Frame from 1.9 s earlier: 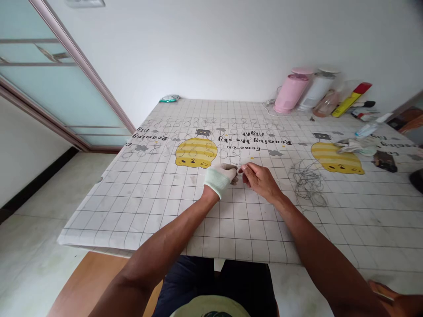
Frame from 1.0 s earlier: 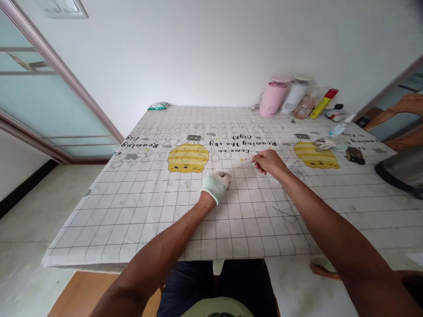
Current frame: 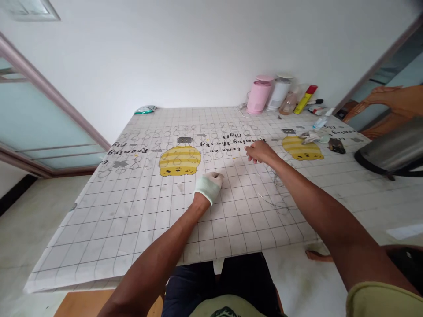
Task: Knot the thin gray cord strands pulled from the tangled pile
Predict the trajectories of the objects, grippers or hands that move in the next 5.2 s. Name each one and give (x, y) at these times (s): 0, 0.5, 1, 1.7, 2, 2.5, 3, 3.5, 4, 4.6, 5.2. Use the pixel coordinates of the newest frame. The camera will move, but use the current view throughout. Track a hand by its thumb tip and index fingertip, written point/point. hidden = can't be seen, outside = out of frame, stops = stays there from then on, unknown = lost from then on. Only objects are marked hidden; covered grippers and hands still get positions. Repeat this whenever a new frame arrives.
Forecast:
thin gray cord strand: (276, 205) (276, 205) (288, 205) (264, 177) (231, 173) (231, 169) (231, 174) (234, 177) (232, 179) (231, 177) (224, 176)
left hand: (221, 177)/(223, 184) (221, 177)/(223, 183) (222, 178)/(223, 184) (233, 175)/(232, 172) (229, 169)/(232, 177) (226, 174)/(229, 178) (234, 178)/(233, 185) (232, 180)/(237, 178) (235, 171)/(232, 179) (228, 174)/(228, 180) (220, 168)/(222, 174)
right hand: (242, 151)/(246, 154) (298, 194)/(299, 199) (302, 209)/(298, 215) (268, 172)/(268, 173) (237, 175)/(234, 179) (234, 164)/(233, 167) (229, 164)/(227, 167) (236, 160)/(232, 161) (234, 162)/(229, 165) (241, 157)/(235, 163) (224, 176)/(232, 186)

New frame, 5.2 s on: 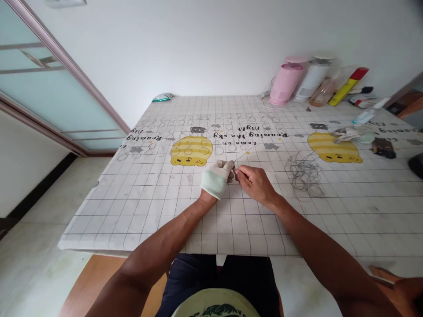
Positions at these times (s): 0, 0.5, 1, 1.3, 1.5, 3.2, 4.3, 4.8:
thin gray cord strand: (235, 171) (239, 169) (236, 169) (235, 169) (235, 169) (241, 175) (243, 185) (242, 186)
left hand: (232, 162)/(233, 169) (235, 165)/(238, 171) (231, 168)/(235, 163) (230, 167)/(234, 162) (230, 166)/(235, 162) (238, 172)/(227, 178) (240, 186)/(231, 190) (238, 189)/(232, 191)
right hand: (235, 171)/(243, 182) (241, 165)/(248, 178) (238, 168)/(245, 179) (237, 168)/(244, 179) (237, 168)/(243, 179) (248, 177)/(242, 175) (257, 182)/(254, 190) (254, 186)/(254, 193)

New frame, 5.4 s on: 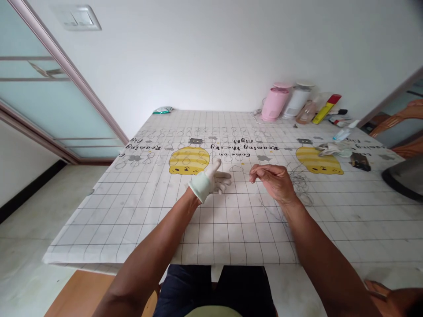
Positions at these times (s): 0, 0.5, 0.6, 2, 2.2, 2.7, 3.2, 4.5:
thin gray cord strand: (247, 173) (237, 175) stops
left hand: (220, 158)/(230, 178) (233, 170)/(234, 172) (234, 170)/(234, 172) (236, 173)/(236, 174) (236, 175)/(236, 175) (237, 178)/(238, 177) (237, 180)/(237, 181) (235, 177)/(235, 177)
right hand: (257, 172)/(253, 174) (244, 171)/(240, 176) (242, 170)/(239, 177) (239, 175)/(234, 168) (240, 175)/(236, 166) (242, 177)/(232, 176) (243, 179)/(232, 175) (241, 174)/(238, 176)

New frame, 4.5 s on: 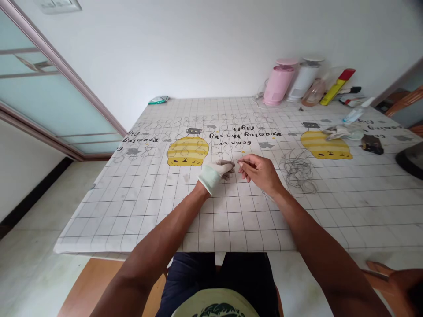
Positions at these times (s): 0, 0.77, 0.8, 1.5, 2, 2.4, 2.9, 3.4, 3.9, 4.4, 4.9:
thin gray cord strand: (236, 166) (236, 167) (236, 167) (236, 166) (238, 166) (242, 168) (245, 167) (247, 169) (240, 169) (239, 167) (252, 160)
left hand: (235, 166)/(234, 166) (235, 168)/(236, 170) (235, 168)/(236, 170) (236, 167)/(236, 169) (241, 170)/(239, 172) (246, 176)/(243, 178) (247, 177)/(245, 178) (241, 171)/(243, 169) (234, 173)/(240, 177) (230, 169)/(236, 169) (232, 167)/(236, 175)
right hand: (240, 163)/(238, 165) (237, 165)/(237, 170) (237, 164)/(237, 169) (237, 161)/(238, 167) (242, 159)/(237, 162) (245, 160)/(238, 161) (245, 155)/(244, 159) (248, 156)/(247, 161) (238, 163)/(240, 166) (243, 155)/(241, 164) (253, 159)/(255, 165)

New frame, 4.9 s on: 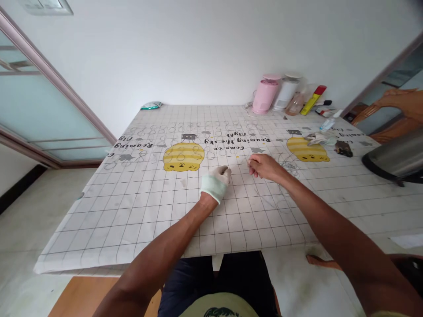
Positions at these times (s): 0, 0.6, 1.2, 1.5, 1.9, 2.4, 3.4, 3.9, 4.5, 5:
tangled pile of gray cords: (286, 169) (286, 169) (286, 169) (286, 169) (296, 172) (328, 190) (321, 181) stops
thin gray cord strand: (246, 164) (242, 150) (244, 150) hidden hidden hidden hidden hidden hidden hidden
thin gray cord strand: hidden hidden hidden hidden hidden (300, 183) (244, 178) (235, 171) (238, 173) (238, 176)
left hand: (229, 171)/(233, 178) (227, 173)/(232, 175) (226, 173)/(230, 174) (227, 174)/(231, 175) (228, 175)/(231, 176) (229, 176)/(232, 177) (237, 174)/(238, 171) (233, 173)/(236, 180) (235, 176)/(237, 183) (235, 177)/(237, 181)
right hand: (247, 163)/(249, 168) (243, 152)/(246, 154) (246, 150)/(248, 152) (285, 147)/(283, 152) (279, 180)/(273, 170) (306, 187)/(300, 176) (247, 178)/(248, 179) (237, 166)/(234, 170) (245, 161)/(242, 166) (245, 163)/(243, 168)

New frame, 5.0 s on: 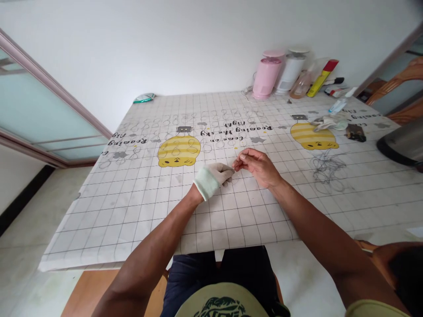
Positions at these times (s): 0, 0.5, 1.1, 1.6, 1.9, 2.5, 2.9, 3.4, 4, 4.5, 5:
thin gray cord strand: (235, 170) (233, 171) (235, 164) (236, 166) (236, 167) (239, 159) (238, 160) (229, 161) (232, 164) stops
left hand: (232, 171)/(234, 175) (231, 170)/(232, 175) (230, 167)/(233, 165) (226, 169)/(231, 172) (226, 169)/(231, 171) (213, 146)/(219, 154) (232, 161)/(233, 161) (225, 156)/(227, 162) (232, 160)/(230, 168) (230, 163)/(229, 169) (229, 160)/(231, 161)
right hand: (242, 155)/(239, 161) (241, 156)/(238, 161) (248, 149)/(243, 153) (251, 152)/(248, 161) (249, 157)/(247, 165) (250, 152)/(244, 155) (250, 150)/(242, 152) (235, 156)/(230, 161) (233, 158)/(231, 154) (235, 161)/(231, 153) (234, 159)/(234, 149)

